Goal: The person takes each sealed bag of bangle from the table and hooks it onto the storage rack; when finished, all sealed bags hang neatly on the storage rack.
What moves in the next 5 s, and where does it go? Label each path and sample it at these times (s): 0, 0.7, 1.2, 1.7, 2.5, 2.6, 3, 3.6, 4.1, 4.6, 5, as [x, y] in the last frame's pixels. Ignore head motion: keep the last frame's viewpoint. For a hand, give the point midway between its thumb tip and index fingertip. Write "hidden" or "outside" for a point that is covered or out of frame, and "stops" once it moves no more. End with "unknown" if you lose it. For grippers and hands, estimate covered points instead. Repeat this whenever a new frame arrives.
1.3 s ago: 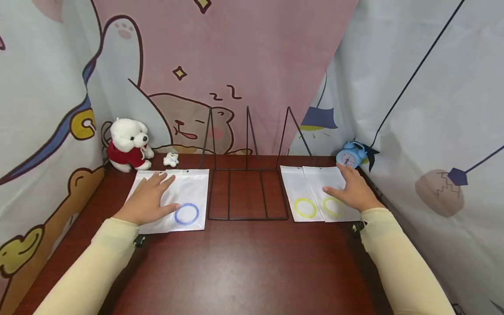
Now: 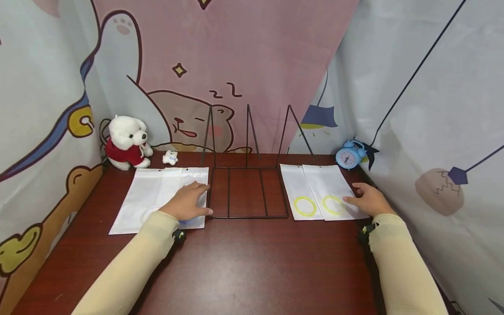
sealed bag with yellow bangle: [333, 192] [333, 192] [334, 190] [333, 191] [334, 184] [333, 182] [330, 175] [328, 166] [323, 166] [322, 172] [324, 177]
right hand: [355, 193] [361, 200] [360, 200] [361, 198] [361, 189] [360, 187] [357, 181] [353, 172] [349, 171] [350, 176] [351, 179]

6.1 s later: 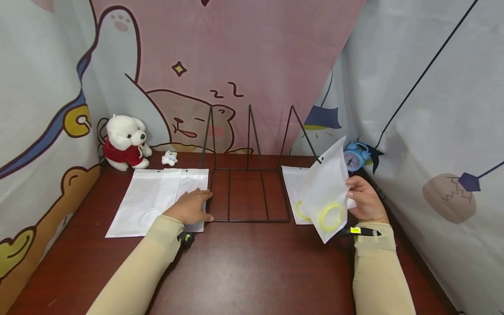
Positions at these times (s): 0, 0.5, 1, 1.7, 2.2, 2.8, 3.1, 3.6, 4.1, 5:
sealed bag with yellow bangle: [327, 189] [326, 194] [324, 194] [317, 188] [310, 182] [306, 180] [304, 179] [301, 177] [300, 168] [299, 150]
right hand: [352, 188] [349, 190] [347, 190] [341, 186] [330, 185] [324, 192] [323, 191] [322, 186] [323, 179] [325, 171]

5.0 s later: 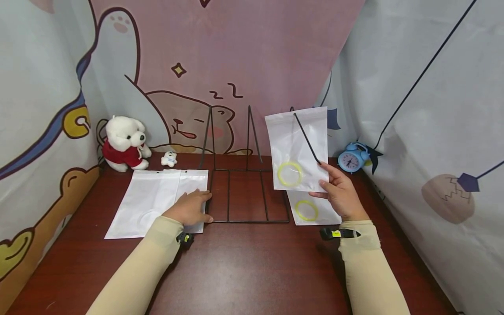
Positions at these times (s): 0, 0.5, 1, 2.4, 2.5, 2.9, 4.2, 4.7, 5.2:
sealed bag with yellow bangle: [310, 202] [310, 202] [310, 202] [310, 202] [310, 202] [310, 202] [314, 193] [317, 186] [331, 172]
right hand: [324, 171] [323, 171] [321, 173] [334, 198] [333, 199] [333, 204] [334, 200] [337, 191] [350, 182]

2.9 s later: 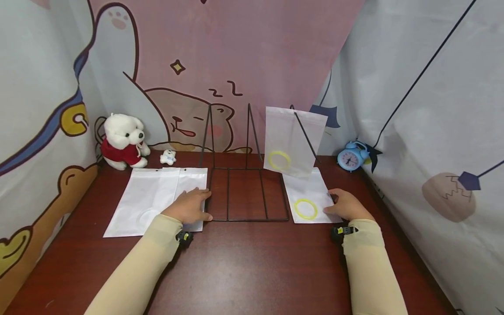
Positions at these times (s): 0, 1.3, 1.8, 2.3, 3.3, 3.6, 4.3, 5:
sealed bag with yellow bangle: [309, 194] [315, 191] [319, 183] [333, 170] [352, 160] [347, 163] [328, 166] [328, 163]
right hand: [332, 202] [333, 198] [337, 189] [350, 180] [366, 174] [363, 176] [347, 178] [345, 177]

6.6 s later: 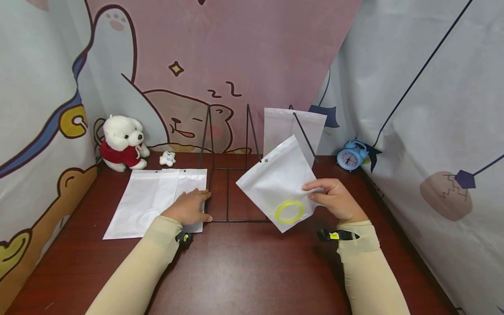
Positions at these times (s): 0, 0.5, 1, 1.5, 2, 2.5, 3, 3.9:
sealed bag with yellow bangle: [282, 183] [281, 186] [277, 183] [273, 180] [268, 184] [266, 182] [263, 176] [261, 154]
right hand: [312, 193] [313, 195] [309, 193] [303, 192] [300, 200] [296, 199] [291, 192] [290, 181]

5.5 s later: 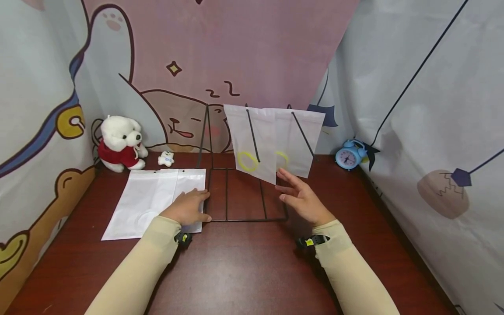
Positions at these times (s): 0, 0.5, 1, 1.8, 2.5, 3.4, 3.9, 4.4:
sealed bag with white bangle: [138, 204] [138, 204] [138, 204] [145, 203] [149, 203] [157, 190] [163, 187] [167, 188]
left hand: [215, 206] [214, 204] [179, 185] [132, 198] [137, 200] [147, 183] [150, 179] [153, 182]
right hand: [286, 182] [291, 203] stops

